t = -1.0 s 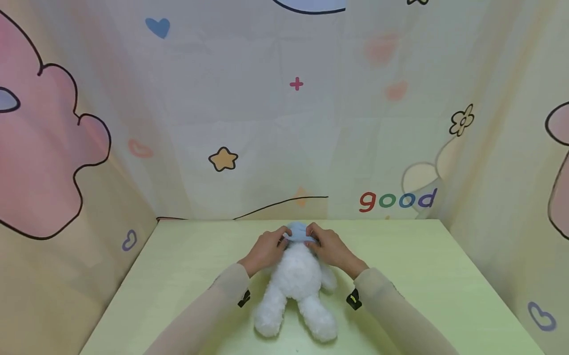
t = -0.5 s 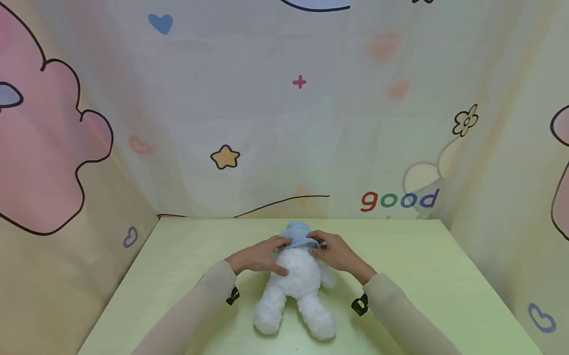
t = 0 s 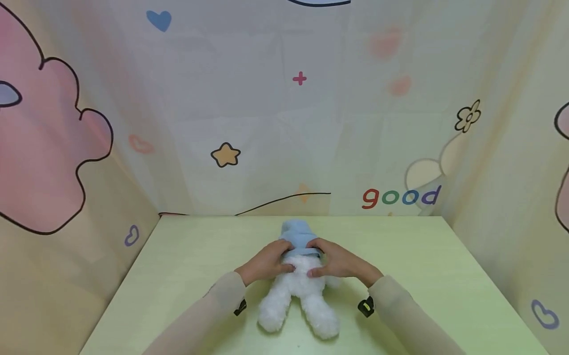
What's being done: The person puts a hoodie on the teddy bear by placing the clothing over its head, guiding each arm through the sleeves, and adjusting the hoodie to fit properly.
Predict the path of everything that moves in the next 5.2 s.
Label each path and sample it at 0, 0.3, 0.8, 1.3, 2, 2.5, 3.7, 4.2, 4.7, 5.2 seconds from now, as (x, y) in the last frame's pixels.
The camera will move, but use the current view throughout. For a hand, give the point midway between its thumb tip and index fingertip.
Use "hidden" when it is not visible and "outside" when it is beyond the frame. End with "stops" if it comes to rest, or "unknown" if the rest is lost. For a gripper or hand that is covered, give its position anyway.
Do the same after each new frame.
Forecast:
left hand: (298, 255) (296, 257) (296, 258) (295, 259) (295, 233) (298, 238) (298, 246) (297, 256) stops
right hand: (307, 254) (309, 256) (309, 258) (317, 258) (322, 231) (311, 236) (314, 245) (312, 252) stops

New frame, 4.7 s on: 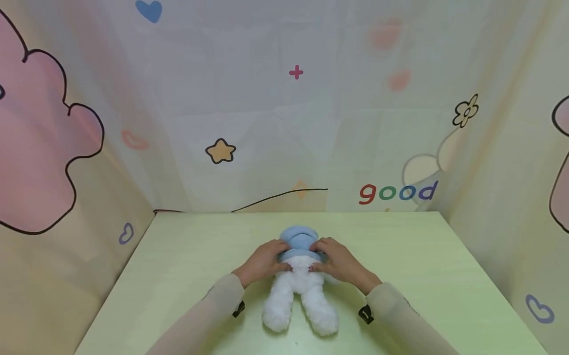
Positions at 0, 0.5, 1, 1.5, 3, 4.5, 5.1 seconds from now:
white teddy bear: (300, 274) (301, 271) (300, 271) (303, 270) (304, 272) (303, 274) (304, 262)
light blue toy hoodie: (300, 244) (300, 238) (300, 240) (300, 238) (301, 240) (301, 240) (302, 231)
left hand: (295, 254) (295, 249) (292, 256) (296, 254) (292, 259) (290, 257) (296, 240)
right hand: (312, 255) (311, 251) (313, 257) (317, 256) (316, 255) (319, 256) (319, 242)

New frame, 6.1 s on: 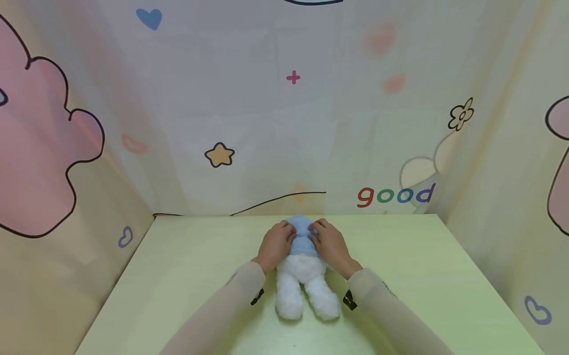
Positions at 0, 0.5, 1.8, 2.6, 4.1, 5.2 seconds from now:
light blue toy hoodie: (301, 237) (301, 239) (301, 243) (302, 246) (303, 253) (302, 246)
left hand: (298, 231) (298, 232) (298, 235) (298, 236) (299, 253) (293, 255)
right hand: (310, 229) (310, 231) (310, 234) (311, 234) (310, 251) (315, 252)

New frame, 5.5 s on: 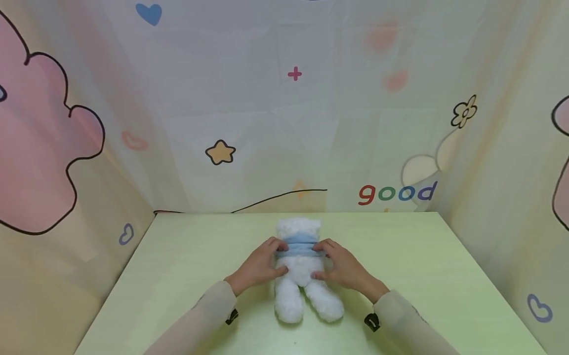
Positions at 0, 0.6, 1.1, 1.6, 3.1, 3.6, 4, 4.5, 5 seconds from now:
left hand: (291, 253) (292, 258) (292, 267) (292, 258) (292, 267) (286, 254) (284, 250) (282, 251) (274, 250)
right hand: (313, 256) (318, 261) (311, 269) (313, 259) (311, 269) (313, 260) (319, 253) (317, 255) (311, 238)

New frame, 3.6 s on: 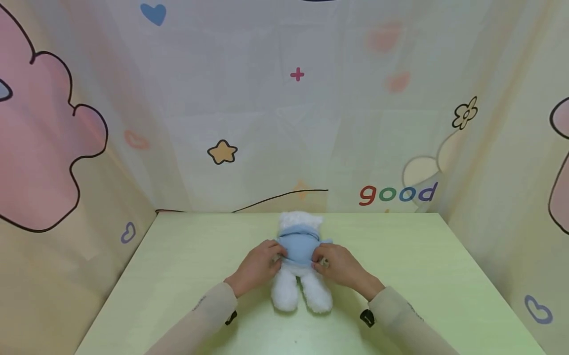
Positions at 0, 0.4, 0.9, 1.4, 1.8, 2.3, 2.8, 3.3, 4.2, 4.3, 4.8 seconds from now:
white teddy bear: (300, 266) (301, 262) (300, 262) (298, 259) (296, 256) (294, 255) (299, 254) (299, 256) (304, 258) stops
light blue toy hoodie: (299, 247) (302, 243) (301, 244) (298, 239) (299, 236) (299, 233) (295, 229) (298, 231) (302, 236) stops
left hand: (287, 254) (285, 249) (283, 250) (276, 250) (275, 234) (284, 241) (290, 239) (286, 242) (297, 244) stops
right hand: (314, 260) (320, 253) (318, 254) (312, 238) (311, 233) (309, 232) (315, 253) (317, 233) (315, 240) stops

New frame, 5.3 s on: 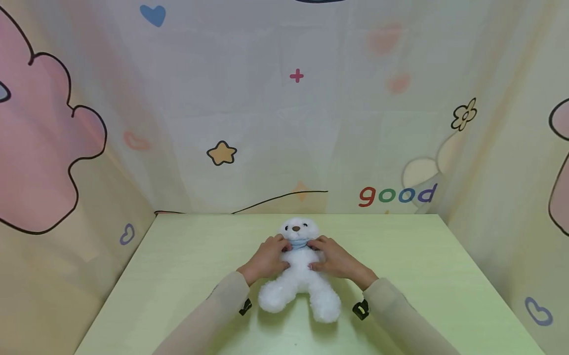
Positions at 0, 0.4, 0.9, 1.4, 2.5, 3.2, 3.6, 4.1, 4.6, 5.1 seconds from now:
left hand: (294, 253) (290, 256) (293, 253) (298, 255) (304, 254) (310, 256) stops
right hand: (310, 251) (309, 256) (310, 252) (312, 254) (326, 252) (318, 254) (319, 254) (318, 248) (320, 249) (322, 252)

